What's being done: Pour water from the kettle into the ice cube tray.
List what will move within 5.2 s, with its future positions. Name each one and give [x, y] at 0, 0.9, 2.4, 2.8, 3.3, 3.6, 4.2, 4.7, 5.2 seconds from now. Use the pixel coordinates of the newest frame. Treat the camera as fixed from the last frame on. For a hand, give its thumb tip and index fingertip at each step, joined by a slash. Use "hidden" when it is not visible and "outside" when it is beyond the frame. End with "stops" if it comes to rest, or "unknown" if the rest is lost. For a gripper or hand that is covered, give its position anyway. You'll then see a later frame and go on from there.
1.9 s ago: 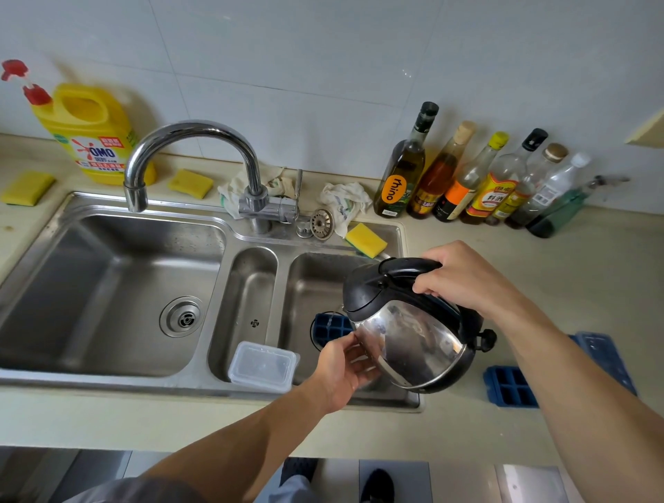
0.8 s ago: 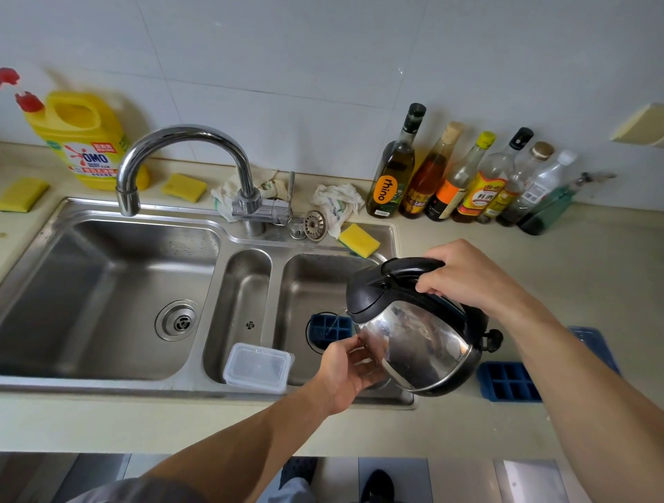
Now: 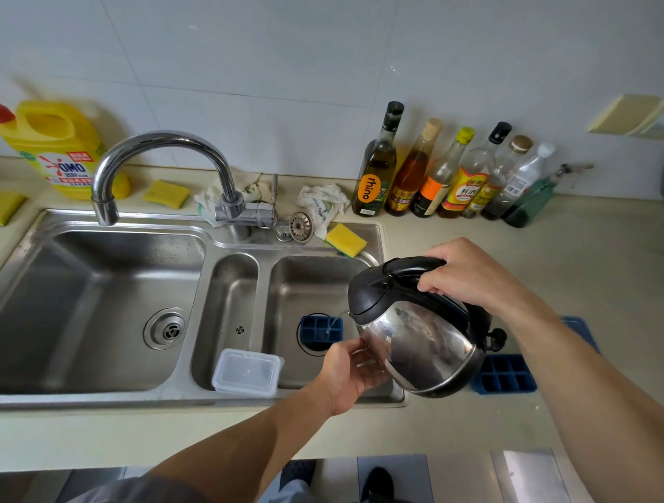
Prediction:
stainless steel kettle with black handle: [420, 328] [427, 325] [412, 313] [404, 312] [394, 311] [392, 311] [392, 311] [390, 311] [425, 280]
left hand: [360, 346]/[383, 344] [368, 343]/[391, 342] [353, 331]/[374, 330] [347, 331]/[368, 329] [336, 329]/[358, 327] [335, 330]/[357, 328] [336, 329]/[358, 327] [333, 323]/[354, 323] [386, 261]/[390, 261]
right hand: [421, 286]/[425, 289] [427, 281]/[431, 283] [406, 266]/[411, 268] [396, 265]/[401, 267] [383, 264]/[386, 265] [382, 265]/[385, 266] [382, 266]/[383, 266] [392, 273]/[388, 269] [466, 279]/[470, 264]

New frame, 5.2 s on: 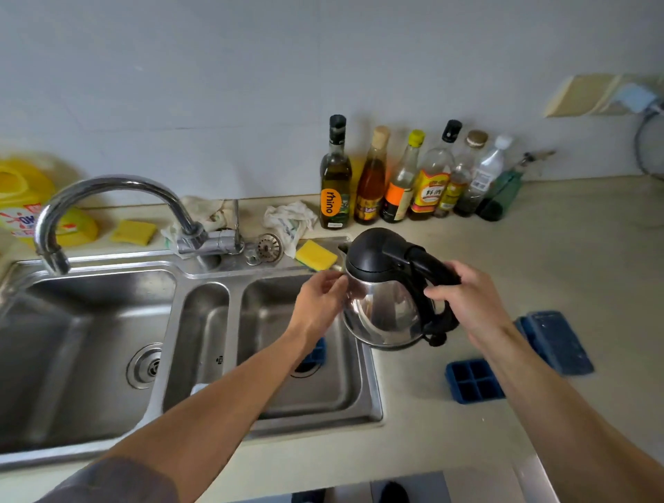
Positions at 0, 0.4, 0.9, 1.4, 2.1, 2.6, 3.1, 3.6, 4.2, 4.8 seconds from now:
stainless steel kettle with black handle: [390, 290] [429, 261] [433, 254] stops
blue ice cube tray: [314, 354] [314, 354] [314, 354] [314, 354] [314, 354] [314, 354] [314, 354] [314, 354] [306, 354] [306, 322]
clear plastic tray lid: [198, 389] [198, 389] [198, 389] [198, 389] [222, 396] [297, 351] [301, 345] [302, 344] [302, 344] [303, 315]
left hand: [342, 278]/[347, 277] [412, 258]/[403, 246] [350, 282]/[348, 272] [190, 401]/[189, 401] [190, 391]/[191, 385] [267, 347]/[270, 347] [281, 344]/[282, 345] [281, 341]/[280, 343] [283, 342]/[285, 345] [291, 277]/[290, 307]
right hand: [421, 288]/[423, 272] [464, 282]/[471, 270] [438, 260]/[440, 250] [260, 389]/[264, 381] [255, 384]/[258, 376] [321, 343]/[323, 333] [324, 348]/[322, 342] [323, 345]/[322, 341] [326, 347]/[322, 350] [327, 323]/[322, 331]

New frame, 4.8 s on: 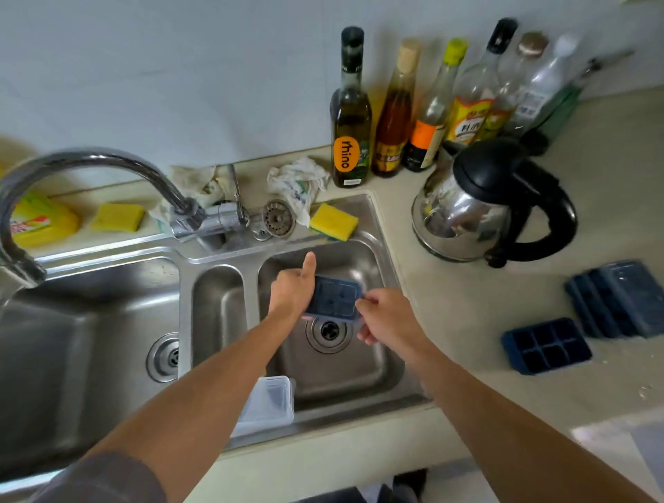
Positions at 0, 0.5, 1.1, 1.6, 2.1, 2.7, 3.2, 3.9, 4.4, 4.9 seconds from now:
blue ice cube tray: [334, 300] [370, 285] [347, 245] [331, 236] [325, 187] [300, 184] [289, 159] [298, 173] [349, 218] [597, 282]
clear plastic tray lid: [334, 298] [373, 285] [348, 243] [331, 234] [326, 181] [298, 179] [287, 153] [298, 168] [349, 215] [598, 279]
left hand: [312, 253]/[315, 286] [357, 229]/[349, 256] [318, 203]/[346, 240] [321, 179]/[313, 200] [323, 126]/[302, 133] [287, 116]/[287, 139] [266, 75]/[272, 105] [278, 106]/[282, 118] [334, 155]/[351, 186] [579, 223]/[577, 249]
right hand: [361, 301]/[356, 311] [365, 238]/[393, 286] [363, 211]/[368, 271] [333, 231]/[322, 215] [324, 191]/[315, 155] [282, 228]/[279, 198] [276, 206]/[267, 176] [282, 219]/[272, 190] [357, 244]/[361, 224] [631, 288]/[625, 290]

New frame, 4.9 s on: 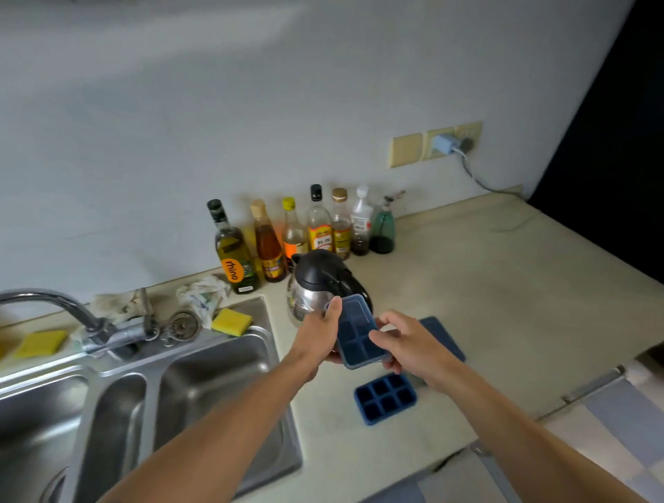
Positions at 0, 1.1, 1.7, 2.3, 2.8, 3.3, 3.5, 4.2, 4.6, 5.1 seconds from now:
stainless steel kettle with black handle: [322, 284] [322, 284] [322, 284] [322, 284] [322, 284] [322, 284] [322, 284] [322, 284] [322, 293] [307, 327]
blue ice cube tray: [357, 332] [438, 334] stops
clear plastic tray lid: [357, 330] [438, 332] stops
blue ice cube tray: [386, 397] [386, 397] [384, 396] [382, 391] [258, 381] [224, 413] [228, 415] [222, 426] stops
left hand: [337, 295]/[348, 312] [400, 345]/[396, 348] [354, 402]/[354, 395] [353, 400]/[352, 391] [231, 381]/[239, 382] [204, 419]/[212, 420] [208, 424]/[216, 426] [234, 367]/[238, 370] [256, 373]/[264, 375] [253, 383]/[256, 377]
right hand: [370, 332]/[371, 334] [462, 320]/[467, 323] [404, 388]/[405, 384] [410, 383]/[403, 380] [281, 372]/[276, 368] [248, 414]/[243, 410] [250, 420]/[233, 413] [315, 309]/[320, 306] [346, 304]/[350, 301] [327, 316]/[329, 310]

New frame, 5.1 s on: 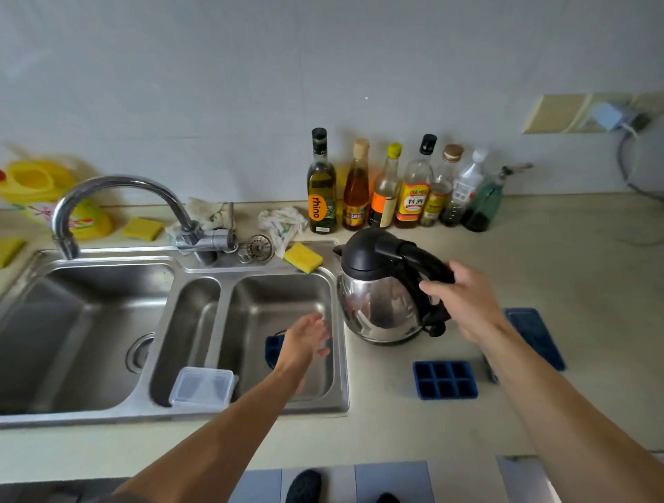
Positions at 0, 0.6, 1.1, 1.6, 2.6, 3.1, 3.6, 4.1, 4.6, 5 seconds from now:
stainless steel kettle with black handle: [386, 287] [346, 330] [333, 330] [328, 325] [324, 322] [325, 323] [327, 323] [335, 323] [345, 324] [350, 324]
left hand: [320, 323]/[324, 319] [291, 345]/[308, 349] [279, 350]/[299, 350] [276, 350]/[295, 347] [277, 349]/[295, 345] [279, 351]/[298, 347] [283, 353]/[301, 348] [288, 355]/[308, 349] [296, 356]/[315, 349] [300, 354]/[319, 349]
right hand: [418, 284]/[422, 279] [337, 304]/[339, 299] [308, 299]/[309, 297] [294, 293]/[294, 289] [284, 286]/[280, 282] [286, 288]/[281, 283] [289, 289]/[284, 283] [296, 287]/[292, 282] [309, 285]/[308, 281] [314, 284]/[316, 279]

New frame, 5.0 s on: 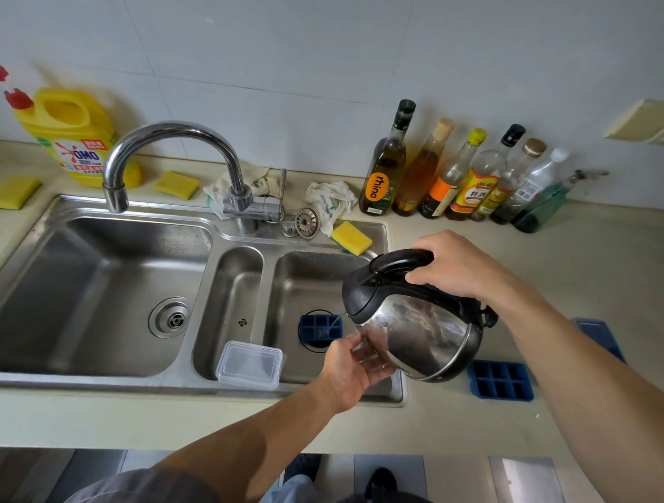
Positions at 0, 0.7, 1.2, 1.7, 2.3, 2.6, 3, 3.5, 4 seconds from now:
stainless steel kettle with black handle: [414, 316] [419, 312] [417, 306] [413, 300] [399, 294] [391, 292] [382, 292] [384, 291] [395, 293]
left hand: [361, 341]/[380, 338] [365, 337]/[386, 334] [366, 332]/[386, 330] [364, 325]/[383, 324] [351, 321]/[368, 320] [345, 320]/[362, 319] [337, 321]/[355, 319] [337, 320]/[355, 318] [347, 322]/[367, 320]
right hand: [408, 275]/[408, 270] [414, 271]/[413, 265] [412, 265]/[412, 258] [405, 258]/[406, 251] [388, 252]/[386, 245] [380, 251]/[380, 248] [369, 252]/[367, 246] [370, 249]/[367, 245] [383, 250]/[379, 245]

